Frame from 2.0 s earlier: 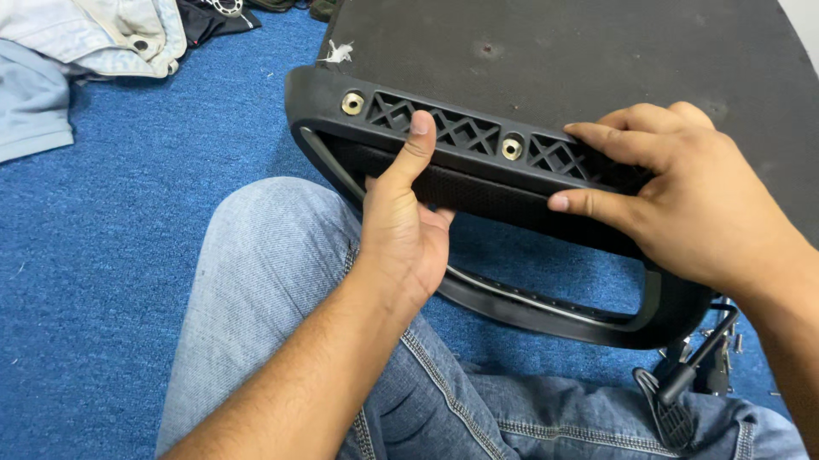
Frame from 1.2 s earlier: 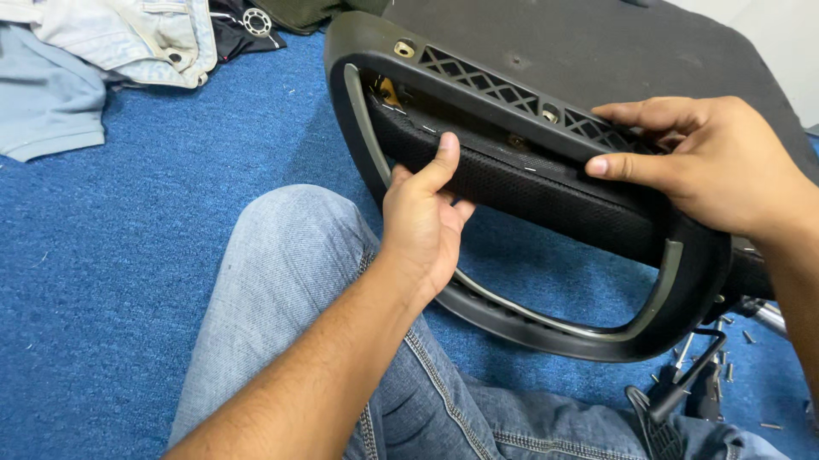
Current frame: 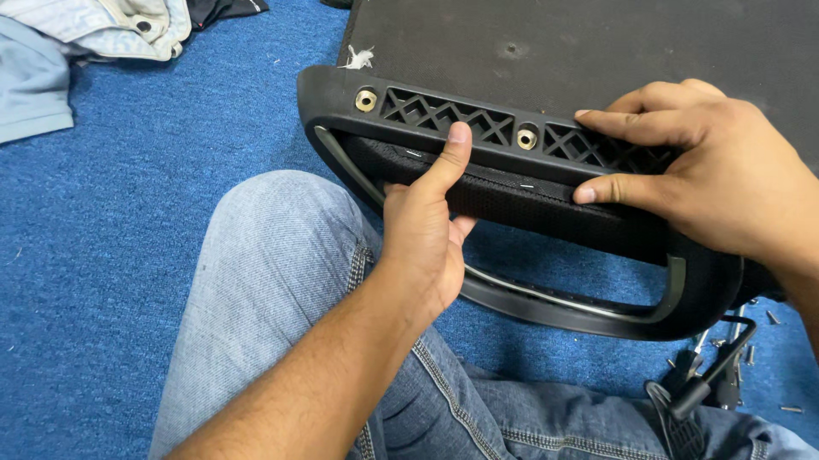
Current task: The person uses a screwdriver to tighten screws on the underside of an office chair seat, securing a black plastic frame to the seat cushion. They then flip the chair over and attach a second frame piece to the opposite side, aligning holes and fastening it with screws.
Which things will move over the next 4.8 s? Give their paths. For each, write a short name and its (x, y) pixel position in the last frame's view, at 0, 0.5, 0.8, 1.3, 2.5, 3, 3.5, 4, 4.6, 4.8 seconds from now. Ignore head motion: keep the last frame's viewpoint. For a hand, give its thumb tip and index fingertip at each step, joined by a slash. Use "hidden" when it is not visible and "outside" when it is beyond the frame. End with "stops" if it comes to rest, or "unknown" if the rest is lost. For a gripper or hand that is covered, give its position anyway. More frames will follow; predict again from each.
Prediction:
black plastic armrest frame: (514, 156) (514, 161) (512, 166) (511, 173) stops
black chair seat cushion: (589, 51) (580, 57) (586, 52) (611, 49) (614, 102) (612, 118) (613, 118) (626, 72) (607, 37) (600, 36)
left hand: (458, 132)/(443, 130) (459, 135)/(435, 135) (463, 138)/(435, 129) (469, 141)/(438, 146) (462, 148)/(460, 147) (466, 149)/(465, 148) (466, 147)/(463, 148) (460, 145)/(449, 150) (468, 146)/(417, 149) (467, 147)/(422, 155)
right hand: (582, 203)/(585, 124) (585, 203)/(590, 127) (581, 206)/(581, 135) (627, 265)/(669, 142) (661, 288)/(719, 195) (655, 286)/(714, 190) (653, 292)/(716, 194) (660, 275)/(719, 179) (665, 284)/(706, 175) (666, 282)/(703, 172)

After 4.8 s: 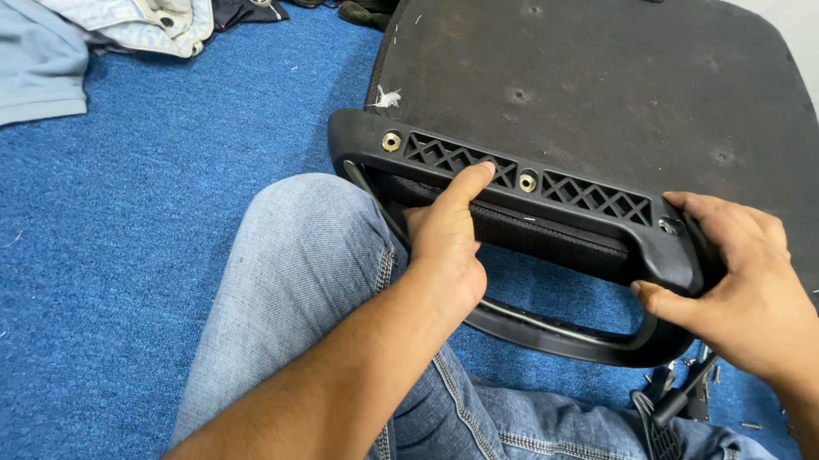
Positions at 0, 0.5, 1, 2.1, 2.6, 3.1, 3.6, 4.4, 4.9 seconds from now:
black chair seat cushion: (601, 92) (597, 93) (620, 102) (676, 134) stops
black-handled screwdriver: (662, 379) (662, 379) (662, 379) (662, 379) (662, 379) (662, 379) (662, 392) (618, 377) (618, 377)
left hand: (487, 172)/(444, 174) (490, 174)/(444, 172) (488, 175)/(459, 166) (490, 185)/(477, 181) stops
right hand: (645, 296)/(679, 205) (646, 288)/(673, 200) (636, 293)/(687, 202) (731, 371)/(717, 370) (743, 399)/(733, 392) (687, 393)/(689, 404) (668, 372)/(685, 399) (682, 373)/(689, 372) (709, 364)/(703, 361)

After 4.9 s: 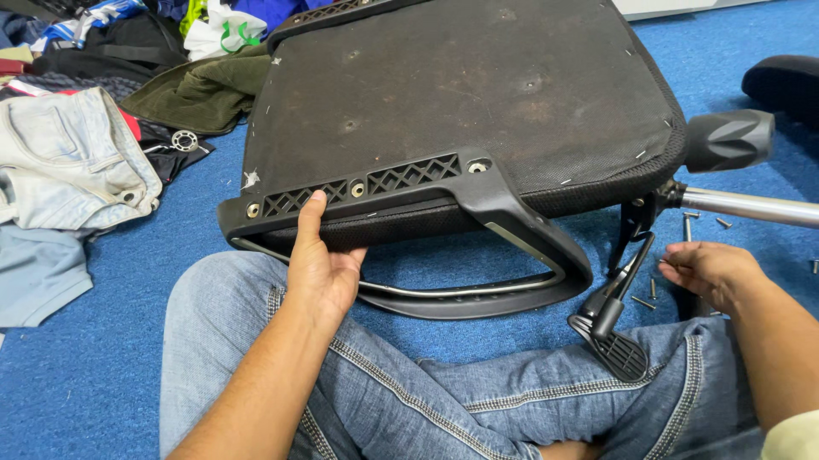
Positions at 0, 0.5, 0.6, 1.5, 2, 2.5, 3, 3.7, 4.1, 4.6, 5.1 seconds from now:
black plastic armrest frame: (362, 203) (365, 202) (364, 202) (368, 201) (355, 207) (343, 203) (343, 208) (350, 204) (349, 206) (355, 202) (358, 211)
black chair seat cushion: (445, 89) (439, 90) (434, 88) (420, 84) (395, 85) (340, 100) (338, 105) (349, 102) (360, 99) (385, 94) (401, 89)
silver screw: hidden hidden (641, 292) (439, 259) (305, 190) (240, 184) (236, 200) (240, 203) (251, 203) stops
left hand: (322, 195)/(334, 195) (324, 193)/(332, 193) (322, 193)/(332, 193) (326, 194)/(331, 194) (320, 191)/(317, 197) (306, 186)/(298, 189) (302, 186)/(295, 192) (303, 187)/(297, 194) (308, 190)/(299, 198) (311, 189)/(304, 198) (319, 191)/(314, 201)
right hand: (673, 252)/(668, 251) (647, 272)/(644, 267) (645, 279)/(648, 277) (447, 261)/(438, 253) (304, 176)/(301, 174) (243, 181)/(238, 173) (236, 195)/(234, 187) (234, 188)/(243, 185) (250, 199)/(264, 187) (247, 175)/(266, 177) (312, 199)/(322, 189)

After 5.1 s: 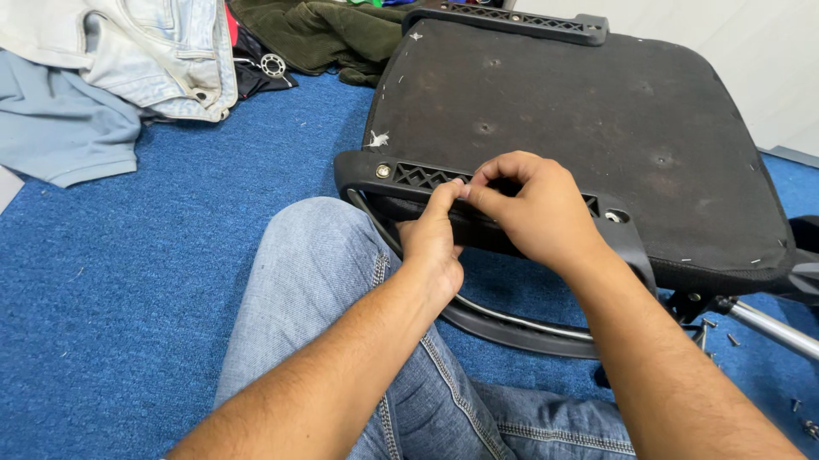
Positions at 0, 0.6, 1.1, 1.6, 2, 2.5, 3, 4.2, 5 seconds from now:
black plastic armrest frame: (476, 215) (514, 213) (466, 219) (467, 211) (469, 208) (481, 213) (488, 215) (484, 214) (485, 209)
black chair seat cushion: (576, 121) (569, 122) (563, 120) (562, 122) (561, 120) (569, 130) (578, 132) (585, 137) (547, 141)
black-handled screwdriver: (603, 377) (603, 377) (603, 377) (603, 377) (603, 377) (603, 377) (603, 377) (720, 360) (526, 129)
left hand: (457, 184)/(428, 189) (440, 189)/(427, 185) (448, 183)/(421, 185) (451, 185)/(418, 184) (454, 186)/(419, 187) (458, 188)/(422, 192) (459, 193)/(428, 194) (456, 193)/(452, 197) (454, 193)/(431, 195)
right hand: (467, 192)/(475, 185) (384, 173)/(387, 167) (379, 175)/(385, 162) (384, 174)/(388, 165) (383, 173)/(377, 163) (424, 165)/(428, 156) (667, 297)/(652, 316) (730, 361)/(762, 361) (562, 35)/(565, 21)

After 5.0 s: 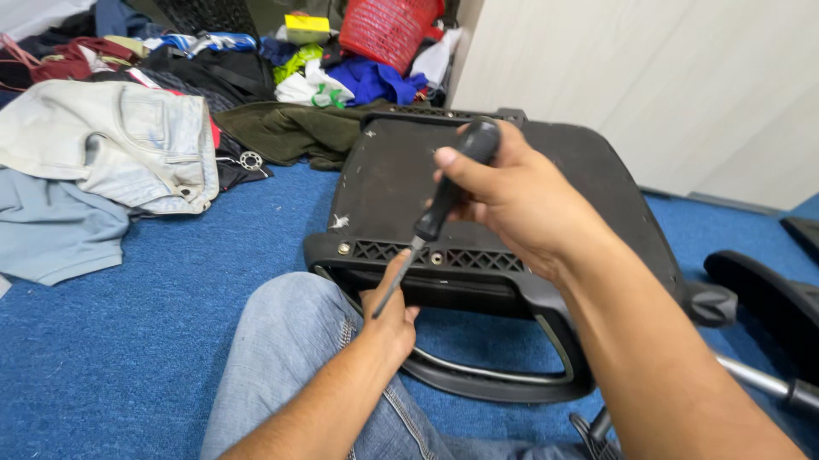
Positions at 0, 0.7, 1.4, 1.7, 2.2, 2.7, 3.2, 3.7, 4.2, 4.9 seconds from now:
black chair seat cushion: (480, 211) (517, 190) (512, 193) (512, 192) (519, 190) (525, 185) (456, 206) (519, 178) (456, 208) (456, 208)
black-handled screwdriver: (438, 211) (364, 154) (361, 162) (360, 162) (348, 163) (348, 164) (341, 168) (352, 167) stops
right hand: (450, 152)/(455, 140) (349, 116)/(370, 89) (336, 123)/(368, 92) (331, 125)/(365, 98) (324, 98)/(339, 78) (329, 105)/(328, 84) (307, 129)/(308, 107) (322, 120)/(348, 108) (331, 141)/(325, 94) (331, 133)/(348, 105)

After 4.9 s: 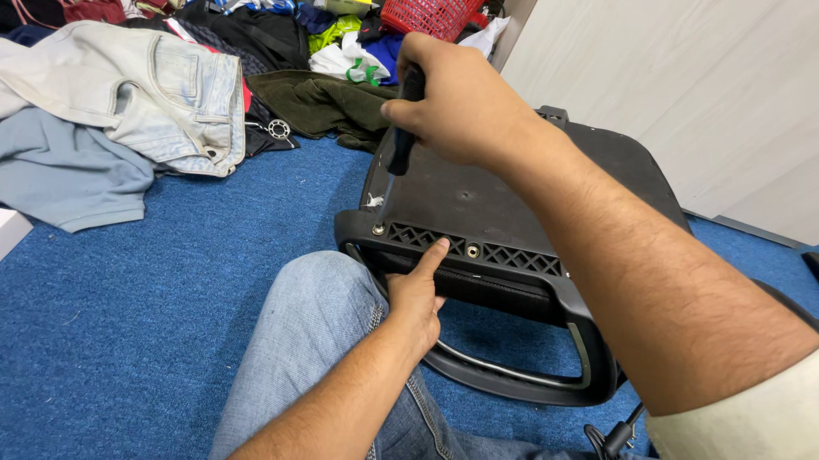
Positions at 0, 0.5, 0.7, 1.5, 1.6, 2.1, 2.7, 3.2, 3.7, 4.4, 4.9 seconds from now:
black-handled screwdriver: (402, 151) (402, 147) (394, 143) (383, 143) (379, 148) (380, 146) (388, 146) (397, 141) (417, 146) (390, 149) (390, 151)
right hand: (391, 110)/(412, 81) (391, 110)/(398, 81) (380, 106)/(377, 69) (370, 100)/(366, 57) (360, 103)/(369, 69) (362, 81)/(354, 34) (373, 102)/(380, 61) (382, 105)/(400, 67) (411, 101)/(437, 88) (373, 110)/(394, 72) (376, 107)/(393, 75)

